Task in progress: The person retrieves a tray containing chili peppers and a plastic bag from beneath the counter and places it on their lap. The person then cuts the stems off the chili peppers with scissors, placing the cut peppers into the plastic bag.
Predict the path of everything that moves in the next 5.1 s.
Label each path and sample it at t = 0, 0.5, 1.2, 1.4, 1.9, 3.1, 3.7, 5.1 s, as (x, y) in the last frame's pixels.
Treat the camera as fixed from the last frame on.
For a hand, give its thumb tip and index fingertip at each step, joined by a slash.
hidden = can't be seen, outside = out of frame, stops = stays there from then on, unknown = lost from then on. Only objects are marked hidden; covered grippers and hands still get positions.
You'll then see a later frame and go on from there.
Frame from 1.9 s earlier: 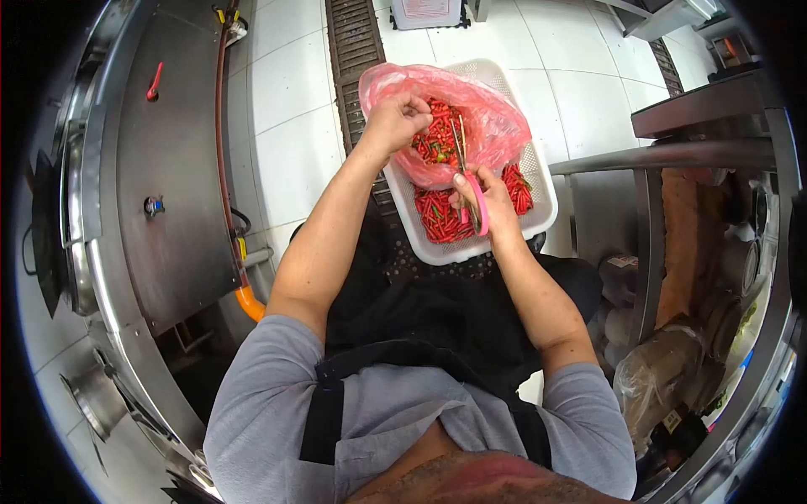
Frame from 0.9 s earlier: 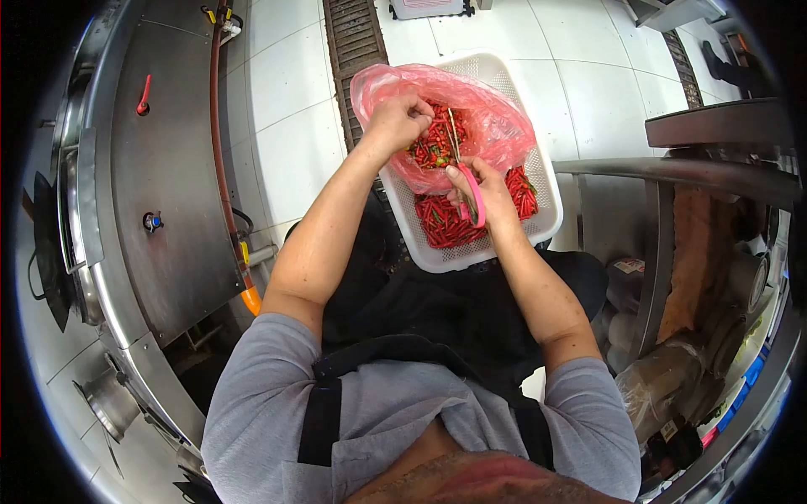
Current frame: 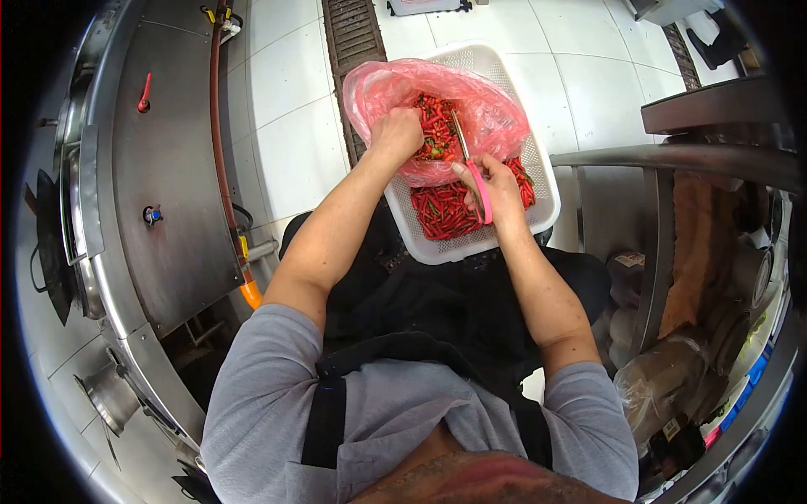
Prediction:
pink-handled scissors: (470, 164) (462, 169) (457, 176) (459, 175) (454, 177) (533, 225) (517, 219) (461, 188)
left hand: (413, 129)/(412, 125) (435, 144)/(431, 139) (425, 138)/(420, 136) (436, 153)/(432, 149) (435, 145)/(430, 142) (453, 212)/(459, 199) (456, 214)/(458, 207) (429, 157)/(424, 146)
right hand: (455, 168)/(465, 171) (446, 173)/(455, 168) (442, 178)/(453, 180) (443, 178)/(454, 180) (436, 183)/(450, 183) (514, 222)/(524, 213) (501, 227)/(516, 212) (444, 195)/(457, 193)

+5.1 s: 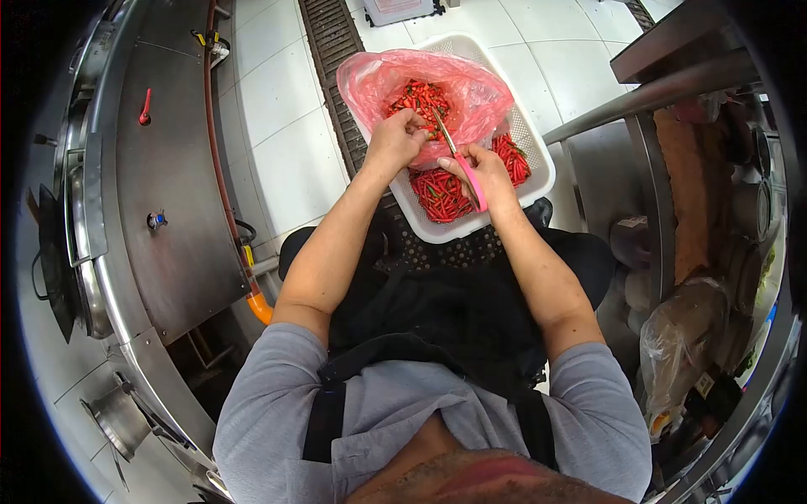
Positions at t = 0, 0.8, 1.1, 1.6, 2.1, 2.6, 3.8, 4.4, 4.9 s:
pink-handled scissors: (458, 156) (458, 160) (456, 161) (455, 163) (454, 163) (515, 146) (527, 162) (460, 179) (458, 160)
small bunch of red chili peppers: hidden hidden hidden hidden hidden hidden (463, 177) (428, 126) (428, 133)
left hand: (424, 133)/(418, 125) (438, 138)/(433, 132) (426, 128)/(424, 126) (432, 133)/(432, 132) (428, 139)/(428, 138) (457, 154)/(460, 146) (462, 182)/(465, 173) (421, 120)/(418, 113) (425, 137)/(422, 132)
right hand: (443, 163)/(455, 163) (442, 167)/(453, 169) (438, 170)/(451, 172) (439, 169)/(453, 168) (439, 173)/(455, 177) (496, 149)/(505, 145) (508, 168)/(518, 158) (448, 188)/(453, 187) (441, 166)/(453, 168)

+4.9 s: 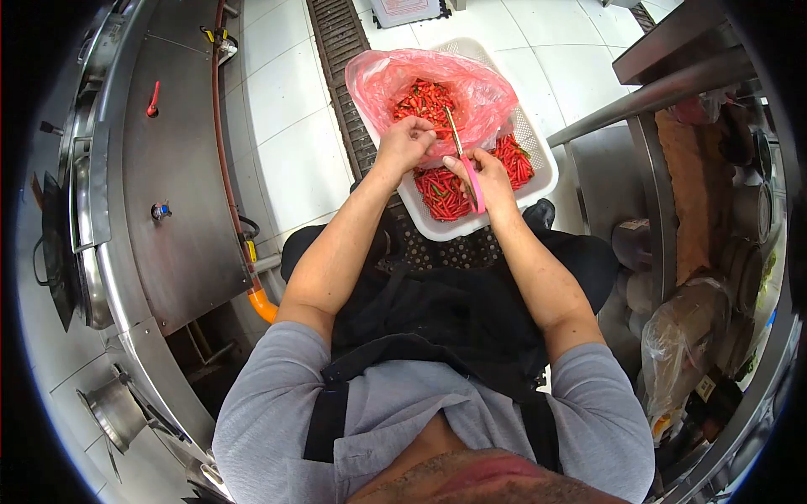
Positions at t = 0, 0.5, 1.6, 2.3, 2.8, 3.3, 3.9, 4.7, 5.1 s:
small bunch of red chili peppers: (434, 131) (428, 140) (433, 142) (413, 124) (438, 127) (431, 134) stops
left hand: (430, 134)/(428, 129) (428, 137)/(424, 136) (434, 136)/(430, 139) (412, 123)/(411, 119) (439, 130)/(435, 122) (431, 135)/(428, 130) stops

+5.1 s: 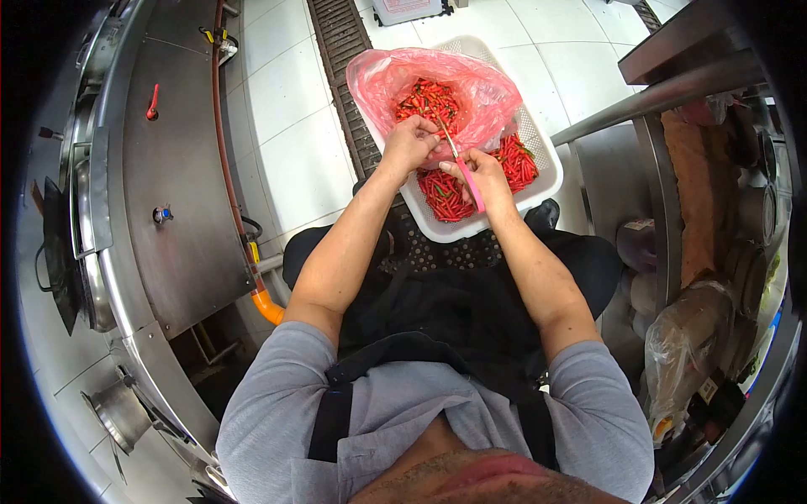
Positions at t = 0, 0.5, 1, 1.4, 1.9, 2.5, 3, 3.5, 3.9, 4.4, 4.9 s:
pink-handled scissors: (459, 160) (455, 161) (457, 159) (456, 158) (571, 160) (565, 161) (518, 157) (472, 154) (463, 154) stops
small bunch of red chili peppers: hidden hidden hidden hidden hidden (487, 178) (467, 153) (450, 135) (431, 137) (440, 140) (430, 133)
left hand: (437, 138)/(437, 131) (435, 129)/(432, 127) (440, 138)/(438, 135) (431, 136)/(430, 132) (489, 170)/(494, 160) (487, 178)/(487, 175) (459, 158)/(461, 150) (450, 137)/(451, 133) (431, 134)/(432, 131) (440, 136)/(442, 136) (431, 129)/(431, 129)
right hand: (442, 166)/(457, 170) (438, 169)/(451, 169) (440, 165)/(453, 165) (441, 167)/(458, 173) (549, 166)/(564, 149) (550, 171)/(564, 157) (500, 165)/(510, 154) (455, 162)/(464, 152) (447, 161)/(462, 165) (446, 165)/(459, 158) (447, 163)/(461, 165)

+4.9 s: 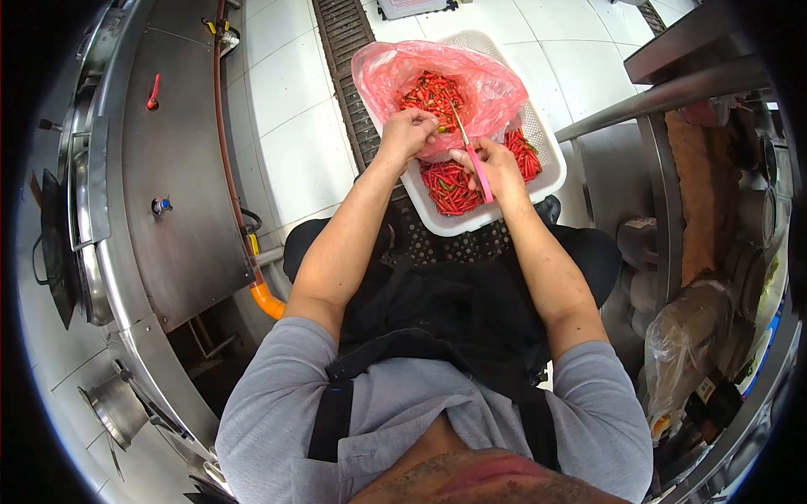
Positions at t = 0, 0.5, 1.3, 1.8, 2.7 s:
pink-handled scissors: (469, 147) (465, 150) (550, 134) (548, 146) (489, 166)
small bunch of red chili peppers: hidden hidden hidden (473, 176) (453, 132)
left hand: (436, 122)/(436, 121) (446, 125)/(445, 126) (475, 149)/(477, 142) (483, 194)/(469, 187) (447, 139)/(441, 134)
right hand: (452, 156)/(465, 158) (449, 155)/(459, 158) (534, 134)/(540, 130) (532, 152)/(542, 143) (472, 177)/(484, 160)

